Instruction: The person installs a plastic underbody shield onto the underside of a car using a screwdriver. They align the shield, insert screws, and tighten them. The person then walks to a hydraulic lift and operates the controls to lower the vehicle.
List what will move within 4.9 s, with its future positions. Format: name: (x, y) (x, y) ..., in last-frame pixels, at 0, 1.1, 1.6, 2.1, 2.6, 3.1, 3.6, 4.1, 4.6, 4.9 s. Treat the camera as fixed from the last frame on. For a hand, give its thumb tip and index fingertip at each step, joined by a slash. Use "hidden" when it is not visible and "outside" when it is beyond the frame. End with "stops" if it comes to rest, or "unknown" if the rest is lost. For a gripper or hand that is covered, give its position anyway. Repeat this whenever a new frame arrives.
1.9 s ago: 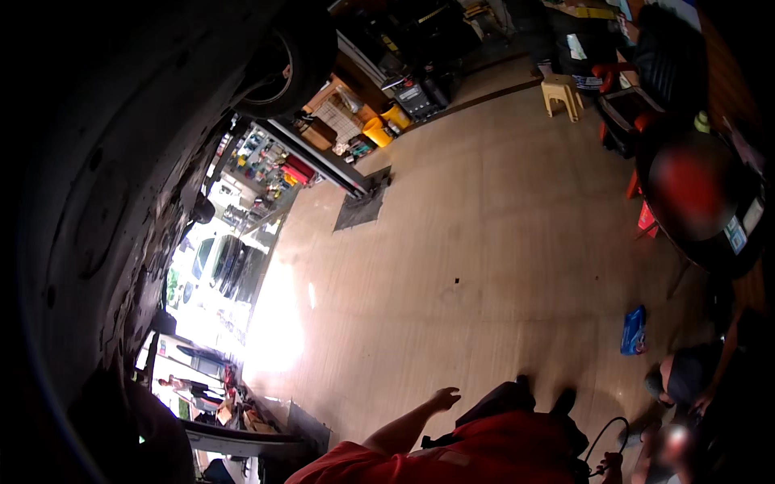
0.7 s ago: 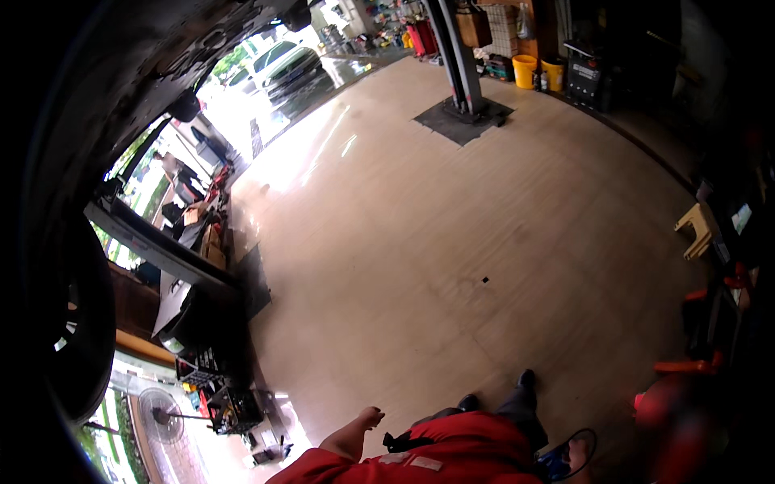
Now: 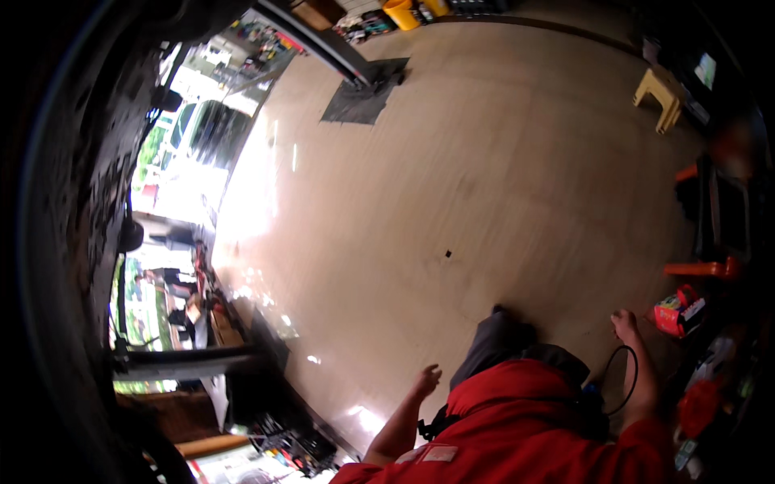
left hand: (441, 371)/(438, 366) (507, 132)/(501, 131) (481, 124)/(478, 133) (451, 62)/(448, 69) (435, 56)/(435, 65) (359, 31)/(358, 38) outside outside stops
right hand: (613, 314)/(614, 319) (654, 223)/(652, 226) (617, 70)/(618, 73) (559, 27)/(561, 30) outside outside outside outside outside outside

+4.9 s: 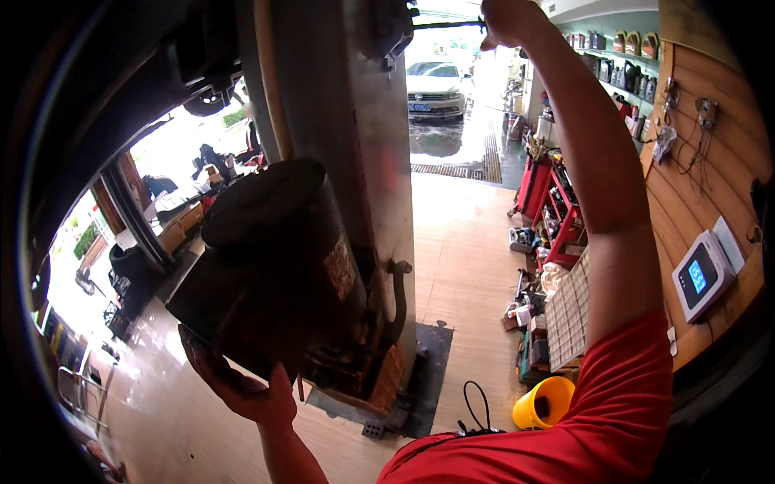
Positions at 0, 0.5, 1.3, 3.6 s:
lift lock release lever with black knob: (453, 24) (448, 31) (453, 53) (452, 46)
left hand: (274, 363)/(190, 345) (269, 363)/(189, 348) (286, 377)/(209, 354) (317, 365)/(312, 368)
right hand: (493, 28)/(493, 22) (483, 47)/(488, 34) (488, 81)/(499, 74) (487, 73)/(502, 72)

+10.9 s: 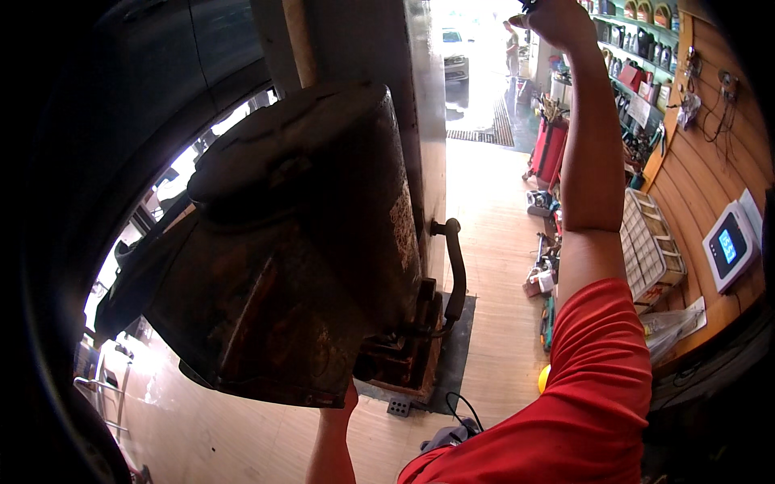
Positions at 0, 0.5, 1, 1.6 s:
left hand: (347, 365)/(325, 350) (349, 364)/(330, 350) (356, 364)/(345, 352) (352, 361)/(348, 348)

